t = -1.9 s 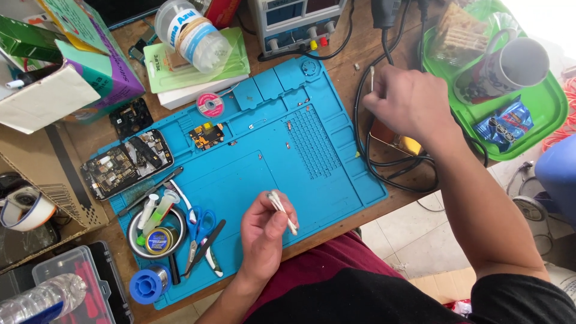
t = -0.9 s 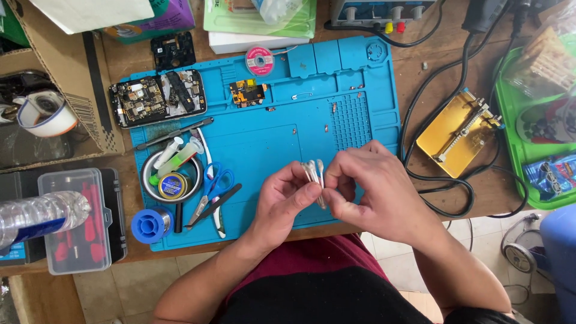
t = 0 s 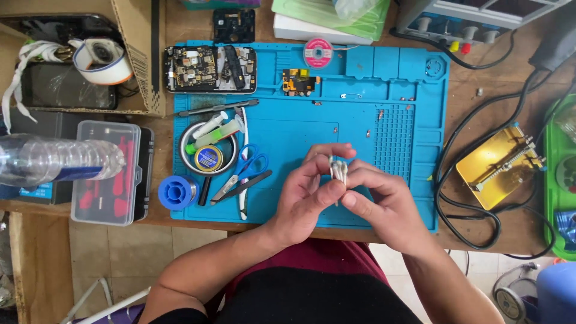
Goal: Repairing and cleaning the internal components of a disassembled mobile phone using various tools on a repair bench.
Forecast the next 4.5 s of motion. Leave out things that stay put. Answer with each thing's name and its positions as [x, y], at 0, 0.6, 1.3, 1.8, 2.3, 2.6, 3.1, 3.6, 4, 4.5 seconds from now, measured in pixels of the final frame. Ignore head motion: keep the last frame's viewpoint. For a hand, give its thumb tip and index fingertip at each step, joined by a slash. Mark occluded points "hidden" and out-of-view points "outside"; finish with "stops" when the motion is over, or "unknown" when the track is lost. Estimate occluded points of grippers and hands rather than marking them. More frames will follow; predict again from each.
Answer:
bunch of cotton swabs: [338, 176] [338, 190] [318, 185] [333, 131] [261, 121] [266, 127] stops
blue-handled scissors: [240, 172] [240, 172] [240, 172] [240, 172] [240, 172] [240, 172] [240, 172] [240, 172] [241, 166] [246, 156]
black tweezers: [245, 186] [245, 186] [245, 186] [245, 186] [245, 186] [245, 186] [245, 186] [245, 186] [243, 177] [242, 172]
left hand: [341, 184]/[342, 184] [338, 207]/[337, 199] [322, 197]/[319, 198] [301, 238]/[320, 206] [292, 252]/[297, 267] [300, 255]/[305, 263] [221, 185]/[230, 195] [225, 191]/[230, 191] [218, 186]/[222, 195] [219, 182]/[222, 189]
right hand: [341, 193]/[335, 195] [341, 209]/[349, 207] [320, 205]/[327, 206] [326, 147]/[333, 150] [269, 141]/[280, 138] [259, 135]/[268, 131] [249, 227]/[262, 218] [227, 224]/[240, 221] [234, 223]/[246, 212] [250, 208]/[247, 200]

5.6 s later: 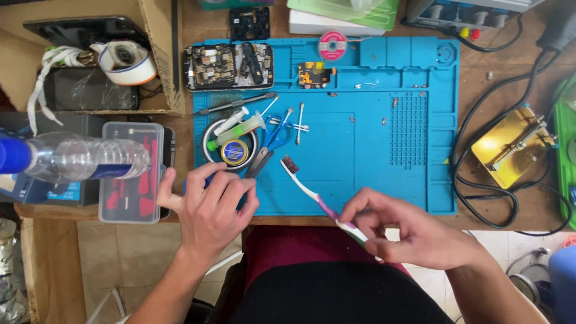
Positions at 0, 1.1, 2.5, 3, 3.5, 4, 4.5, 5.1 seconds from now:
pink and white toothbrush: [328, 209] [357, 170] [352, 161] [331, 147] [320, 144] [336, 133] [343, 145] [403, 145]
blue-handled scissors: [268, 144] [269, 132] hidden hidden [256, 163] stops
black tweezers: [260, 164] hidden hidden hidden [250, 182] stops
left hand: [244, 178]/[244, 191] [324, 165]/[320, 149] [303, 150]/[287, 137] [283, 151]/[283, 147] [339, 220]/[344, 222] [363, 226]/[368, 231] [369, 214]/[377, 224] [347, 229]/[350, 222]
right hand: [366, 246]/[340, 219] [348, 205]/[367, 183] [366, 170]/[366, 160] [345, 164]/[345, 159] [332, 162]/[333, 156] [349, 152]/[342, 134] [359, 164]/[349, 151] [409, 172]/[404, 161]

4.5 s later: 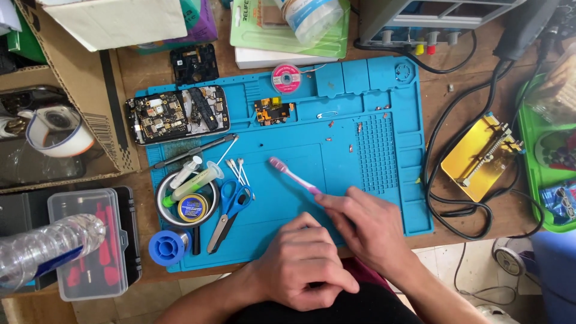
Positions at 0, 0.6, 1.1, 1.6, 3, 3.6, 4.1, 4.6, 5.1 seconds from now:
pink and white toothbrush: [314, 190] [374, 184] [374, 167] [355, 198] [393, 196] [396, 192] [393, 183] [378, 237] [405, 198]
left hand: [345, 273]/[355, 284] [320, 312]/[327, 284] outside/[321, 284] outside/[312, 285] outside/[309, 280] outside/[316, 273] [308, 318]/[323, 270] [295, 323]/[321, 271] [289, 323]/[316, 271]
right hand: [333, 207]/[321, 195] [384, 210]/[378, 199] [383, 181]/[380, 177] [374, 202]/[373, 201] [397, 218]/[400, 206] [403, 212]/[405, 202] [394, 192]/[400, 200] [391, 252]/[389, 244] [410, 217]/[419, 218]

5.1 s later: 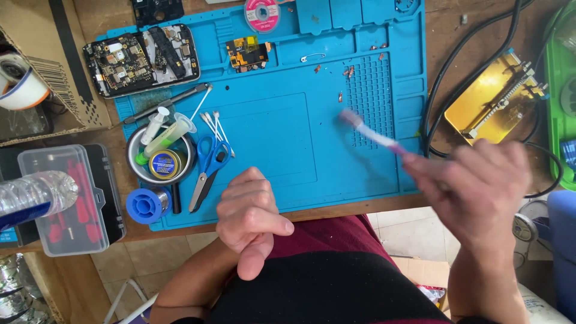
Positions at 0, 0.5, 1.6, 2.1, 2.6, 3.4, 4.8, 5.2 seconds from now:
pink and white toothbrush: [399, 149] [362, 144] [346, 120] [379, 128] [403, 111] [342, 116] [375, 132] [404, 116]
left hand: [248, 277]/[290, 225] [251, 282]/[291, 230] [245, 292]/[285, 247] [278, 271]/[303, 233] [288, 263]/[308, 229] [296, 265]/[312, 232] [311, 257]/[315, 233] [303, 260]/[296, 236]
right hand: [403, 171]/[414, 172] [378, 169]/[374, 150] [362, 156]/[351, 128] [392, 160]/[387, 143] [414, 138]/[409, 127] [361, 138]/[353, 122] [385, 147]/[377, 143] [407, 138]/[399, 138]

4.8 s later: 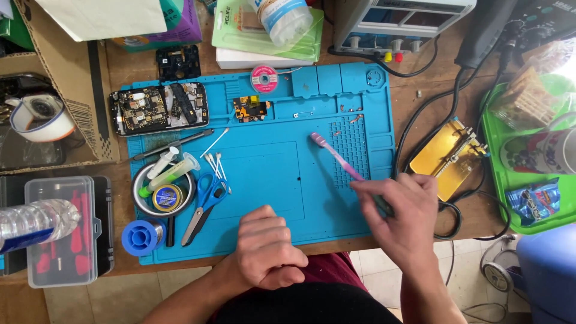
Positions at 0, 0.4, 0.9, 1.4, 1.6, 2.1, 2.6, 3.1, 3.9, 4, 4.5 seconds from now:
pink and white toothbrush: [356, 176] [378, 164] [344, 171] [348, 189] [364, 194] [360, 201] [370, 193] [343, 192] [338, 182] [334, 175] [321, 177]
left hand: [303, 277]/[304, 262] [296, 280]/[288, 264] [290, 300]/[273, 266] [289, 292]/[271, 263] [291, 292]/[272, 262] [285, 302]/[270, 266] [300, 185]/[297, 174] [285, 167]/[270, 169] [230, 137]/[234, 129] [263, 188]/[263, 189] [281, 316]/[279, 299]
right hand: [364, 189]/[357, 185] [382, 181]/[374, 182] [352, 181]/[351, 183] [360, 204]/[357, 209] [367, 213]/[366, 219] [366, 220]/[366, 225] [380, 220]/[384, 216] [356, 216]/[359, 215] [352, 210]/[353, 201] [349, 206]/[350, 189] [332, 207]/[326, 192]

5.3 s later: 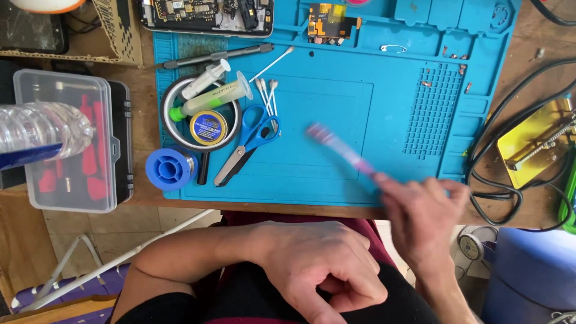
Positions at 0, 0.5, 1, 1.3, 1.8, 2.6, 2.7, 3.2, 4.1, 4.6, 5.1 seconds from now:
pink and white toothbrush: [365, 167] [372, 194] [405, 187] [408, 181] [418, 179] [377, 154] [363, 147] [323, 133] stops
left hand: outside/[329, 299] [357, 275]/[343, 273] [380, 275]/[373, 279] [382, 272]/[372, 275] [380, 272]/[370, 273] [366, 271]/[337, 263] [363, 267]/[333, 261] [369, 240]/[335, 238] [360, 222]/[335, 215] [358, 226]/[329, 223] [361, 228]/[329, 226]
right hand: [389, 195]/[383, 177] [410, 203]/[403, 192] [434, 209]/[424, 192] [441, 200]/[431, 184] [445, 197]/[435, 188] [398, 197]/[387, 187] [386, 193]/[373, 184] [366, 215]/[358, 200] [344, 190]/[357, 185] [358, 189]/[365, 200] [344, 188]/[360, 182]

